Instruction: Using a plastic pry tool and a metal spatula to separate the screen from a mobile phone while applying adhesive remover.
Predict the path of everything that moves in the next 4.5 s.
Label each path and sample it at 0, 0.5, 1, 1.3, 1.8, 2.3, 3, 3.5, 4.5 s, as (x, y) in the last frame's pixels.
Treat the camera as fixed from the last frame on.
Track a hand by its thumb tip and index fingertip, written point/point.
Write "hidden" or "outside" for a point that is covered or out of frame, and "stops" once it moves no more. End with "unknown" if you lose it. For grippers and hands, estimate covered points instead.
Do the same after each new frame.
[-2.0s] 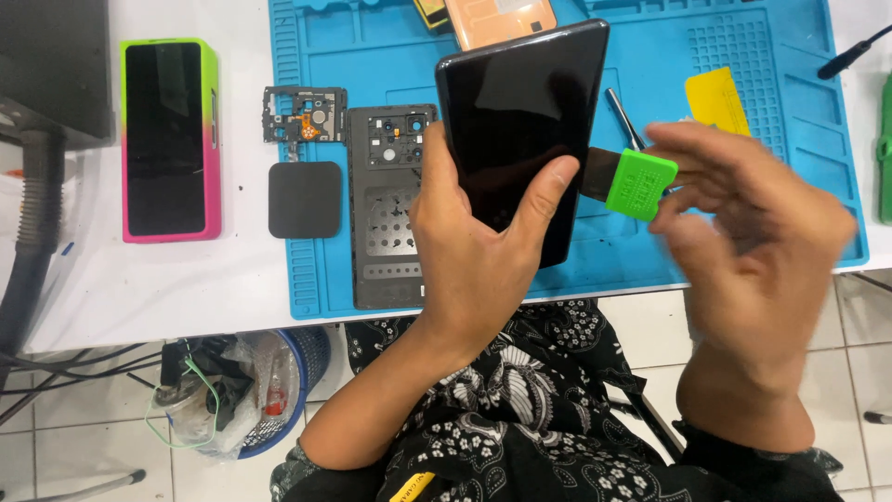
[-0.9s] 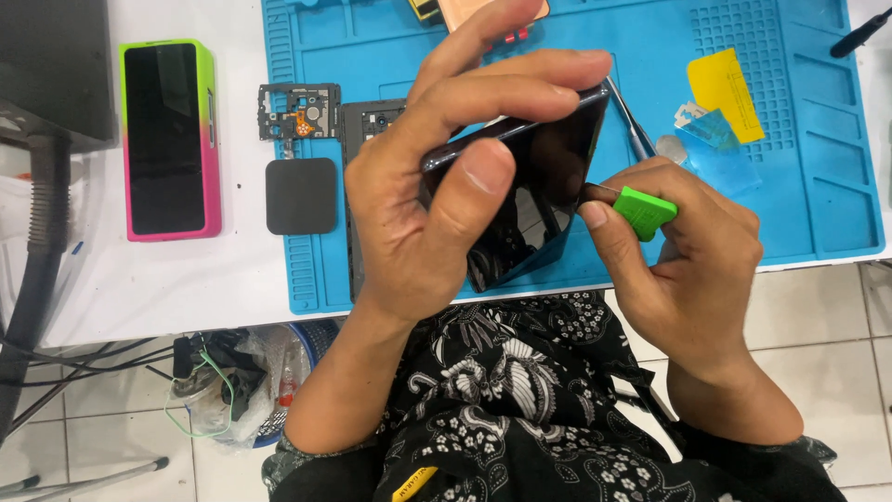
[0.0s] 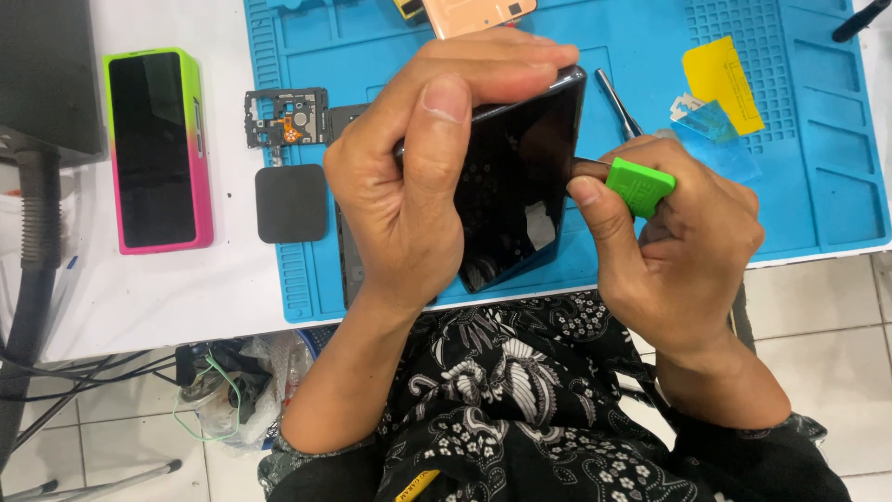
black smartphone: (505, 179) (500, 177) (492, 176) (499, 178) (499, 180) (492, 178) (494, 176) (489, 177) (483, 181)
green-handled metal pry tool: (629, 183) (636, 163) (636, 153) (642, 164) (637, 164) (645, 151) (625, 180) (632, 156) (640, 132)
left hand: (444, 90)/(543, 89) (440, 88)/(538, 84) (435, 88)/(530, 86) (439, 99)/(540, 93) (437, 94)/(540, 89) (436, 103)/(536, 91) (435, 91)/(533, 85) (431, 88)/(532, 84) (426, 95)/(529, 89)
right hand: (581, 172)/(593, 187) (581, 152)/(592, 172) (582, 138)/(591, 170) (587, 154)/(598, 173) (582, 155)/(593, 177) (585, 143)/(609, 176) (579, 181)/(591, 184) (582, 149)/(594, 164) (586, 127)/(605, 146)

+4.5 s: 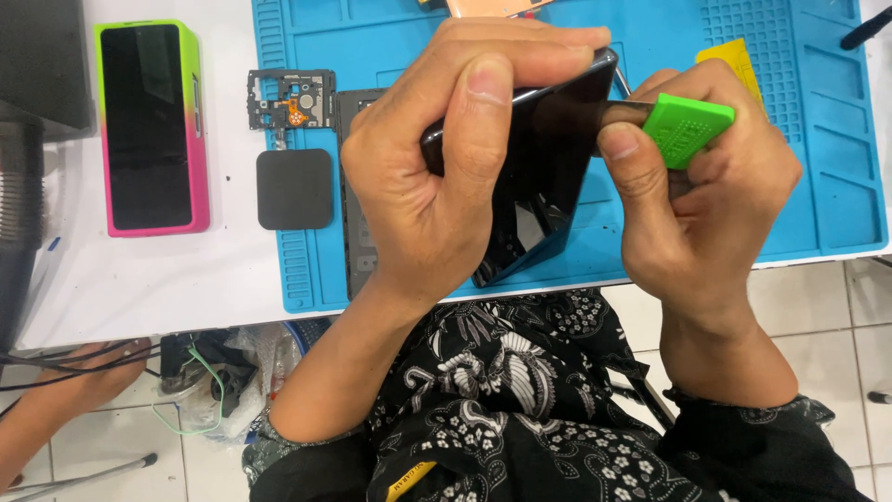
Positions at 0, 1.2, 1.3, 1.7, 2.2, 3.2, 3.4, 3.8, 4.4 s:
black smartphone: (530, 166) (532, 174) (532, 174) (534, 176) (538, 179) (570, 156) (567, 155) (566, 160) (553, 168)
green-handled metal pry tool: (672, 125) (670, 148) (670, 150) (667, 158) (665, 163) (656, 153) (664, 149) (688, 106) (659, 168)
left hand: (485, 70)/(579, 73) (496, 80)/(589, 78) (497, 78)/(590, 77) (498, 81)/(592, 86) (500, 81)/(592, 88) (524, 60)/(584, 69) (527, 58)/(587, 70) (526, 68)/(589, 74) (514, 71)/(590, 71)
right hand: (618, 118)/(633, 140) (607, 150)/(626, 168) (607, 153)/(621, 168) (604, 163)/(625, 175) (602, 168)/(621, 182) (619, 143)/(624, 160) (624, 139)/(627, 153) (638, 99)/(650, 115) (606, 163)/(625, 180)

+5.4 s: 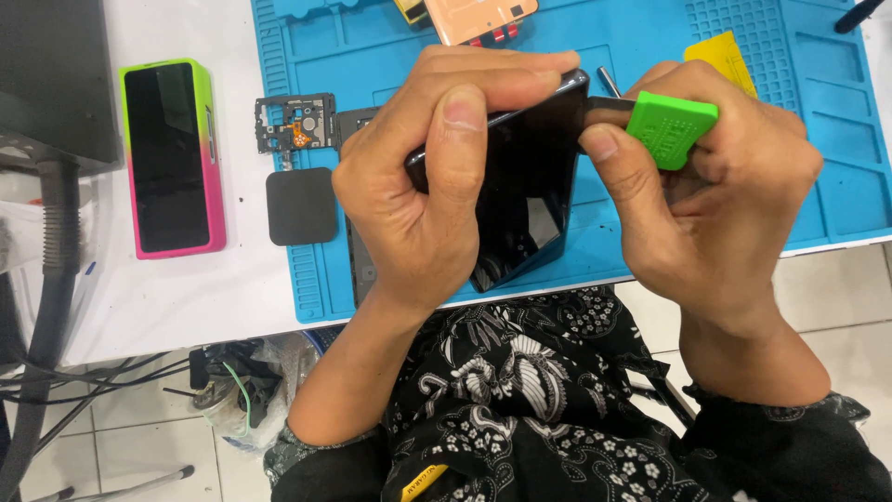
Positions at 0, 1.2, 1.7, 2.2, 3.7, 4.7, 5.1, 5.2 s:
green-handled metal pry tool: (655, 125) (652, 114) (659, 129) (655, 150) (643, 140) (643, 174) (634, 192) (630, 187)
right hand: (592, 120)/(611, 133) (594, 103)/(606, 127) (599, 119)/(621, 146) (595, 148)/(607, 168) (592, 132)/(601, 145) (589, 171)/(599, 178) (582, 192)/(592, 192) (582, 184)/(591, 191)

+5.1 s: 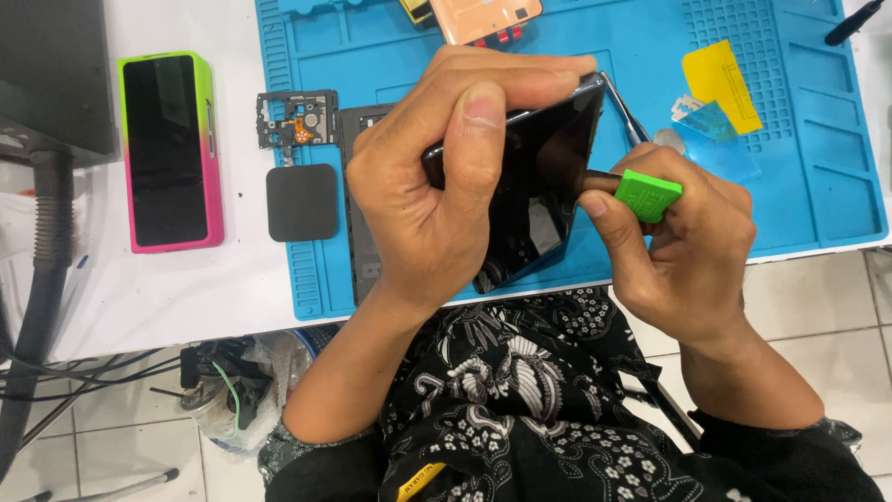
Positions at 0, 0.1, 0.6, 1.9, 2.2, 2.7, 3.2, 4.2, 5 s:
green-handled metal pry tool: (637, 192) (633, 187) (661, 134) (623, 209) (640, 169) (664, 123) (656, 139) (668, 130) (629, 194)
right hand: (587, 191)/(595, 191) (587, 183)/(595, 191) (607, 126)/(617, 147) (581, 203)/(588, 214) (593, 162)/(597, 177) (607, 117)/(617, 136) (603, 131)/(604, 148) (615, 119)/(615, 144) (590, 198)/(598, 192)

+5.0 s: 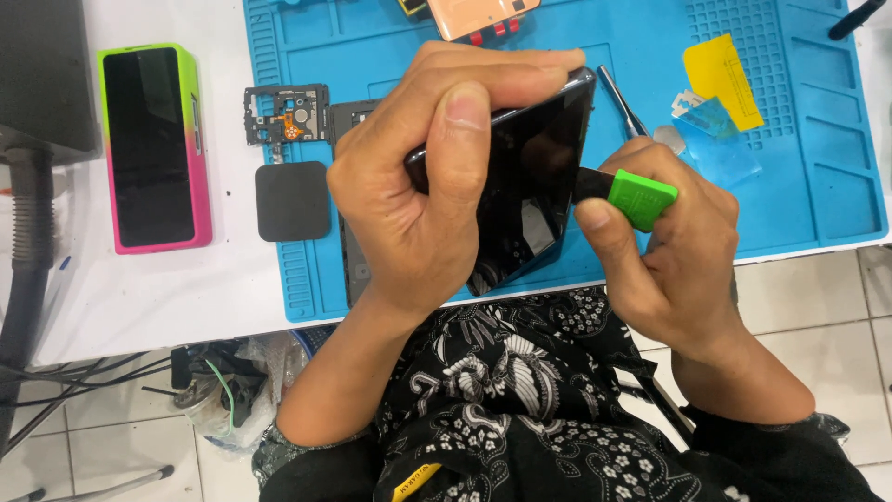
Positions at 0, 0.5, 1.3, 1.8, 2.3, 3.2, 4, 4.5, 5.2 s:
black smartphone: (514, 180) (515, 184) (524, 185) (521, 188) (523, 186) (530, 215) (534, 218) (530, 213) (522, 215)
green-handled metal pry tool: (630, 195) (635, 173) (658, 159) (650, 172) (650, 173) (674, 234) (675, 235) (669, 228) (659, 224)
left hand: (469, 95)/(550, 89) (472, 92)/(553, 86) (485, 95)/(564, 93) (484, 98)/(566, 99) (484, 92)/(569, 95) (470, 81)/(554, 102) (473, 80)/(558, 92) (462, 85)/(550, 98) (449, 85)/(535, 99)
right hand: (590, 200)/(598, 192) (590, 164)/(610, 177) (600, 159)/(610, 176) (592, 175)/(610, 192) (593, 175)/(612, 177) (587, 167)/(615, 148) (596, 94)/(609, 144) (587, 107)/(605, 145) (583, 136)/(598, 144)

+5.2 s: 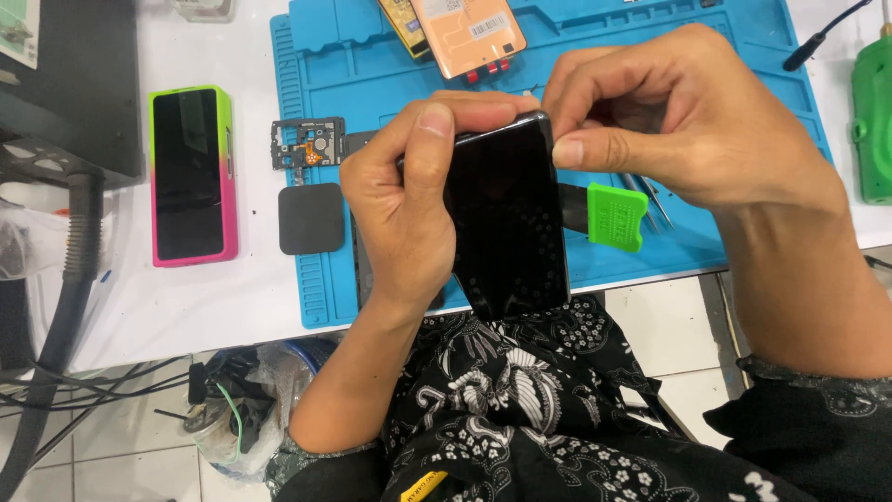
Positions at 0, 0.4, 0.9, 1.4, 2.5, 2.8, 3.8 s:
black smartphone: (502, 215) (495, 215) (500, 219) (501, 220) (484, 181) (489, 181) (498, 186)
green-handled metal pry tool: (606, 215) (599, 211) (603, 215) (603, 217) (584, 164) stops
left hand: (436, 111)/(506, 122) (429, 112)/(501, 124) (428, 110)/(501, 119) (425, 112)/(496, 120) (420, 103)/(488, 101) (436, 107)/(501, 104) (450, 112)/(514, 111)
right hand: (550, 151)/(565, 158) (543, 144)/(560, 158) (537, 137)/(562, 161) (531, 136)/(557, 159) (535, 176)/(558, 180) (543, 176)/(567, 190) (548, 182)/(561, 185)

